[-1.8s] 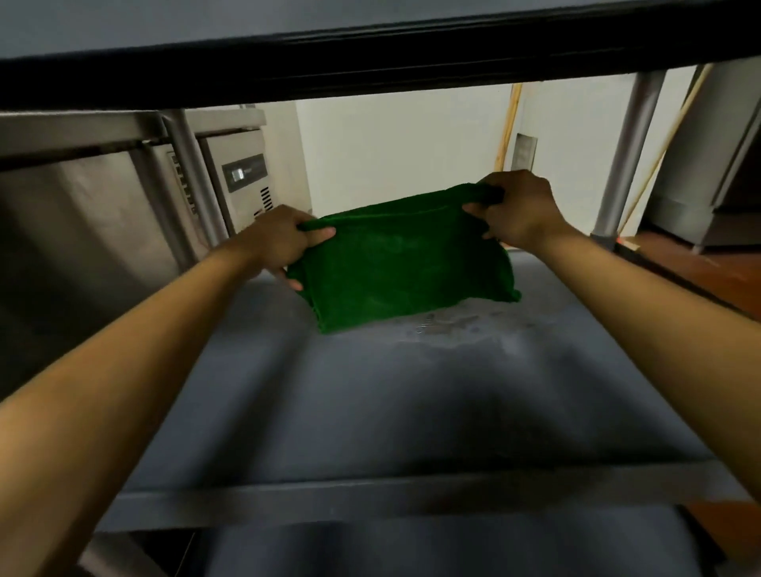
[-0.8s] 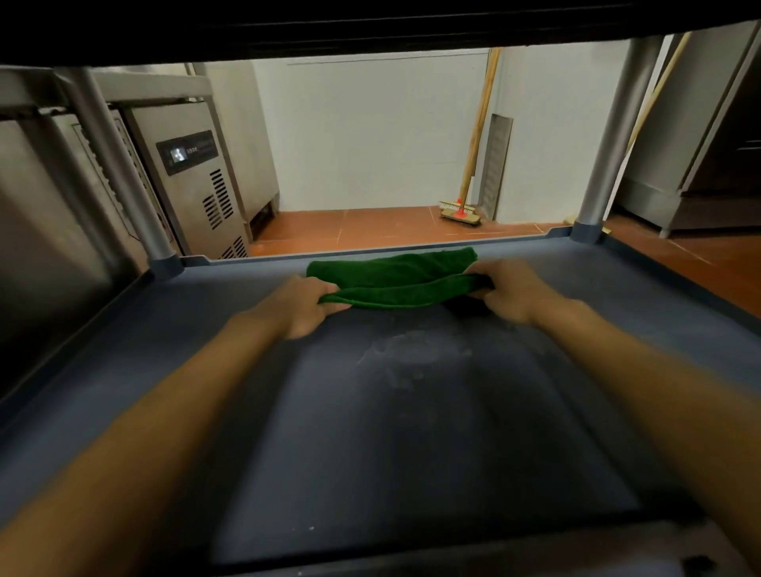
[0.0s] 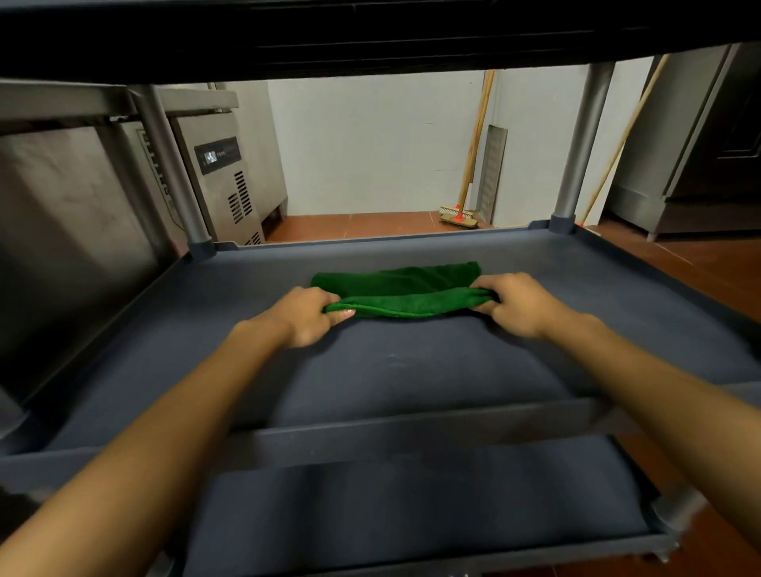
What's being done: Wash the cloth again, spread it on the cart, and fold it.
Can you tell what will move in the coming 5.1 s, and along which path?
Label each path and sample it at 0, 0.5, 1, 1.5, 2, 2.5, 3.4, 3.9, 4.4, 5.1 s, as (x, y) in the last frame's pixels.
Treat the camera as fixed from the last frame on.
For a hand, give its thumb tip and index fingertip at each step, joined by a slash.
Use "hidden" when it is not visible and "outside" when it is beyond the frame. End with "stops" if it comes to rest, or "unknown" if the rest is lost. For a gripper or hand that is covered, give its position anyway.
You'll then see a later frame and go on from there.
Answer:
green cloth: (402, 292) (405, 319) (403, 344) (407, 367) (406, 377) (406, 347) (444, 255) (503, 184) (502, 254) (504, 274)
left hand: (351, 309)/(335, 322) (340, 351)/(326, 347) (308, 387)/(321, 360) (305, 409)/(307, 406) (298, 412)/(295, 411) (270, 314)/(286, 313) (363, 205)/(353, 214) (437, 166)/(438, 166) (443, 266)/(438, 268) (438, 289)/(429, 292)
right hand: (476, 305)/(466, 297) (488, 335)/(479, 326) (501, 362)/(490, 352) (513, 380)/(498, 356) (523, 387)/(517, 381) (533, 300)/(524, 299) (527, 205)/(525, 193) (590, 179)/(590, 169) (569, 274)/(568, 268) (584, 296)/(583, 288)

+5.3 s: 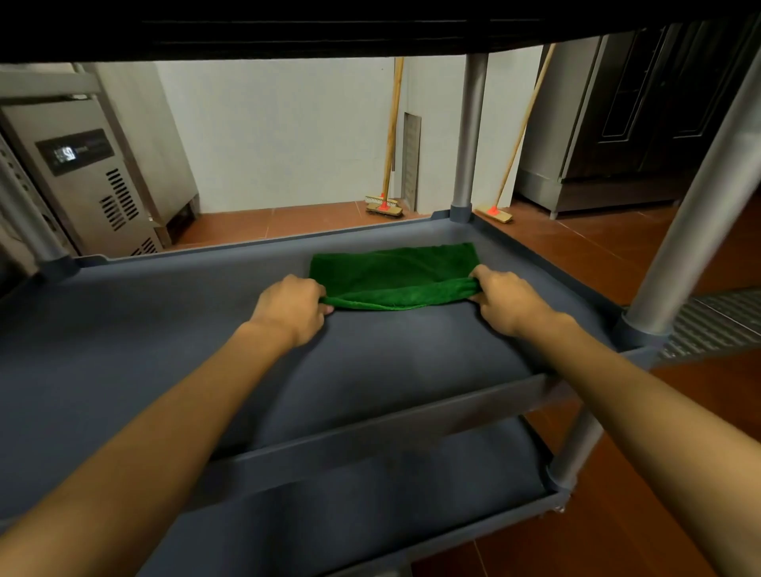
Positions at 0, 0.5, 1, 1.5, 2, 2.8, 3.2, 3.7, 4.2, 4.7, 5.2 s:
green cloth: (396, 278) (393, 303) (392, 338) (391, 371) (378, 380) (407, 268) (412, 186) (432, 241) (435, 244) (442, 259) (449, 275)
left hand: (329, 304)/(319, 306) (315, 332)/(308, 334) (293, 384)/(293, 373) (288, 397)/(266, 424) (269, 368)/(253, 397) (317, 209)/(306, 239) (348, 152)/(343, 166) (401, 255)/(395, 260) (396, 267)/(390, 272) (393, 285)/(387, 289) (392, 303)/(384, 308)
right hand: (472, 293)/(475, 285) (484, 318)/(489, 312) (511, 348)/(503, 339) (516, 353)/(493, 335) (492, 339)/(483, 337) (493, 203)/(490, 208) (483, 168)/(488, 165) (500, 241)/(488, 240) (507, 251)/(497, 250) (524, 266)/(511, 254) (537, 286)/(518, 275)

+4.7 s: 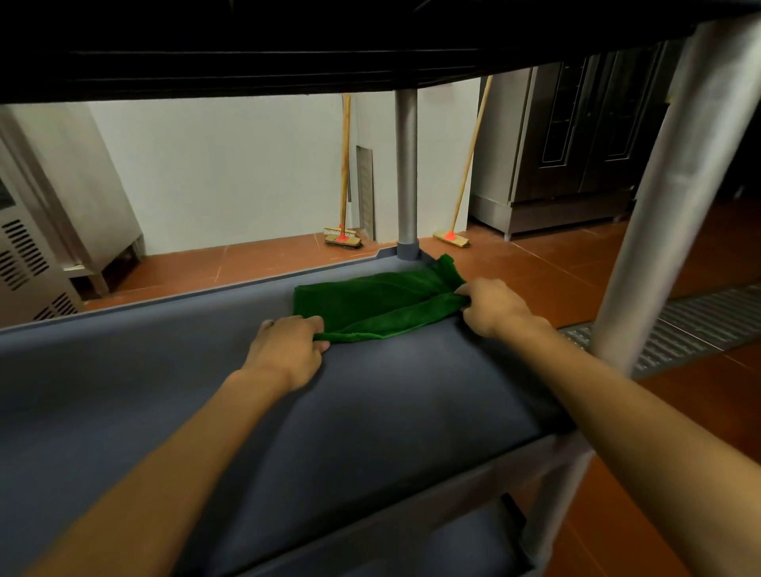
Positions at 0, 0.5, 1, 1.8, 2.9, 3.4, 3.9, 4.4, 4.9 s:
green cloth: (379, 305) (384, 325) (381, 356) (382, 443) (347, 496) (337, 510) (229, 562) outside outside
left hand: (325, 339)/(318, 345) (320, 364)/(311, 371) (306, 404)/(292, 416) (251, 520)/(209, 531) (272, 537)/(280, 493) outside/(265, 536) outside outside outside
right hand: (467, 306)/(454, 293) (480, 330)/(461, 317) (490, 366)/(475, 365) (536, 456)/(501, 443) (477, 491)/(448, 440) (464, 513)/(441, 487) (372, 549)/(351, 519) outside/(257, 547) outside

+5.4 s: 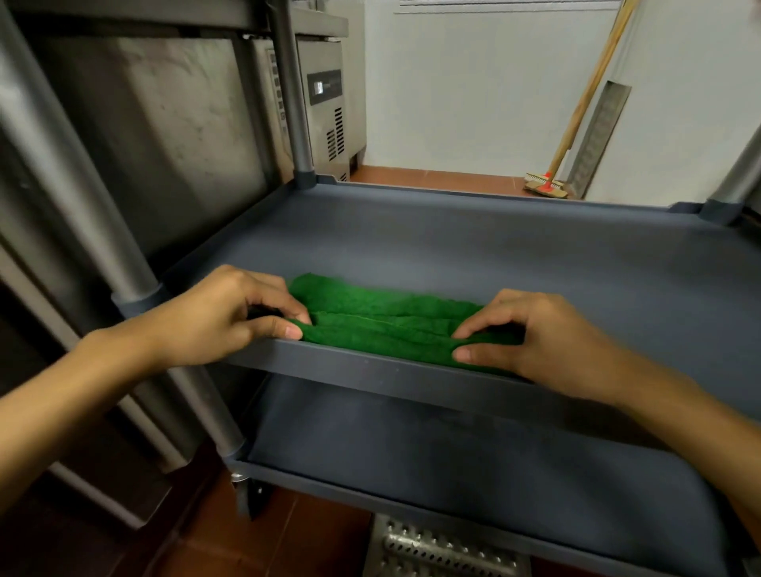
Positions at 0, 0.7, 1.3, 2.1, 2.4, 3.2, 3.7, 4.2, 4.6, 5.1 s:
green cloth: (380, 322) (304, 315) (281, 305) (294, 298) (296, 275) (314, 266) (321, 285) (349, 315) (415, 327) (500, 341)
left hand: (298, 335)/(311, 325) (218, 322)/(231, 315) (202, 316)/(225, 302) (215, 275)/(244, 269) (229, 254)/(251, 247) (244, 249)/(256, 241) (245, 278)/(253, 266) (274, 311)/(280, 298) (335, 318)/(341, 307) (411, 332)/(419, 322)
right hand: (464, 358)/(453, 337) (366, 343)/(366, 325) (327, 329)/(334, 314) (335, 322)/(325, 294) (336, 290)/(326, 263) (367, 272)/(345, 259) (385, 298)/(355, 286) (432, 327)/(391, 327) (500, 339)/(460, 345) (598, 362)/(557, 365)

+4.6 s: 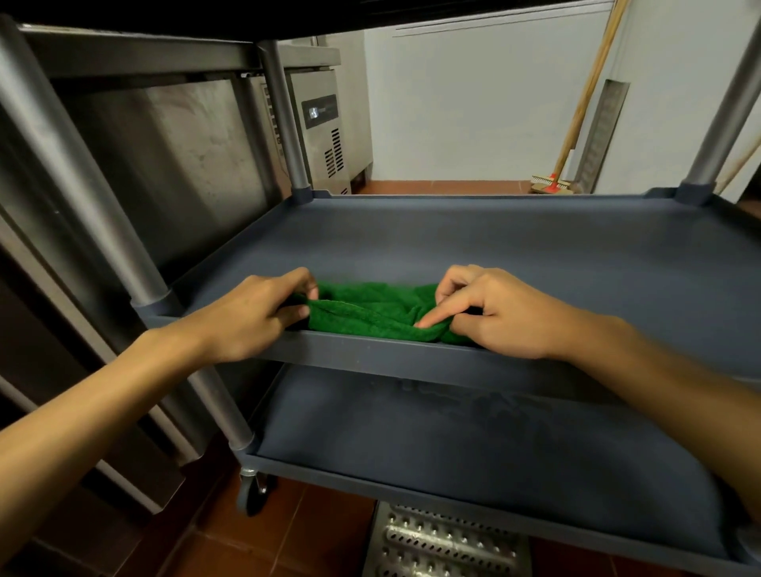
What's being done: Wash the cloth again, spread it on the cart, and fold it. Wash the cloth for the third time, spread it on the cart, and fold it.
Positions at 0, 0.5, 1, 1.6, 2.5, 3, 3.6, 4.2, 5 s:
green cloth: (376, 312) (447, 318) (515, 325) (524, 321) (434, 119) hidden hidden hidden hidden
left hand: (309, 308)/(313, 298) (371, 315)/(376, 305) (437, 318)/(443, 307) (445, 290)/(448, 285) (298, 126)/(304, 110) outside unknown
right hand: (450, 317)/(414, 324) (536, 332)/(496, 336) (624, 343)/(576, 340) (614, 337)/(593, 308) outside/(551, 52) unknown

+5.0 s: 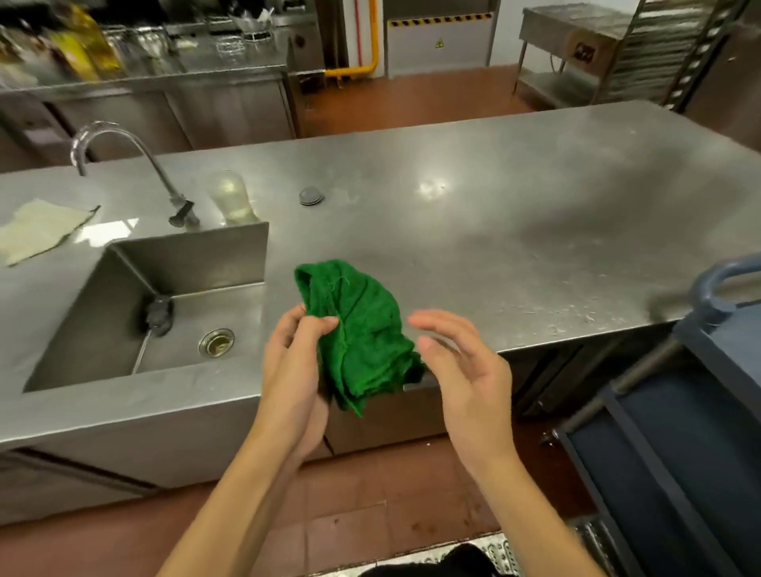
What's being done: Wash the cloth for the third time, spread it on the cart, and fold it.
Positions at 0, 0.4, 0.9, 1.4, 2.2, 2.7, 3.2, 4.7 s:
green cloth: (357, 333) (261, 322) (196, 242) (159, 204) (126, 210) (134, 239) (135, 230) (228, 234)
left hand: (334, 326)/(335, 311) (252, 312)/(245, 289) (214, 271)/(197, 222) (185, 228)/(177, 216) (139, 219)/(152, 228) (152, 240)/(147, 243) (132, 237)/(122, 221) (211, 219)/(234, 228)
right hand: (419, 340)/(407, 324) (235, 278)/(250, 282) (160, 225)/(181, 208) (131, 186)/(142, 171) (158, 221)/(117, 161) (150, 234)/(152, 218) (146, 249)/(149, 243) (226, 236)/(235, 234)

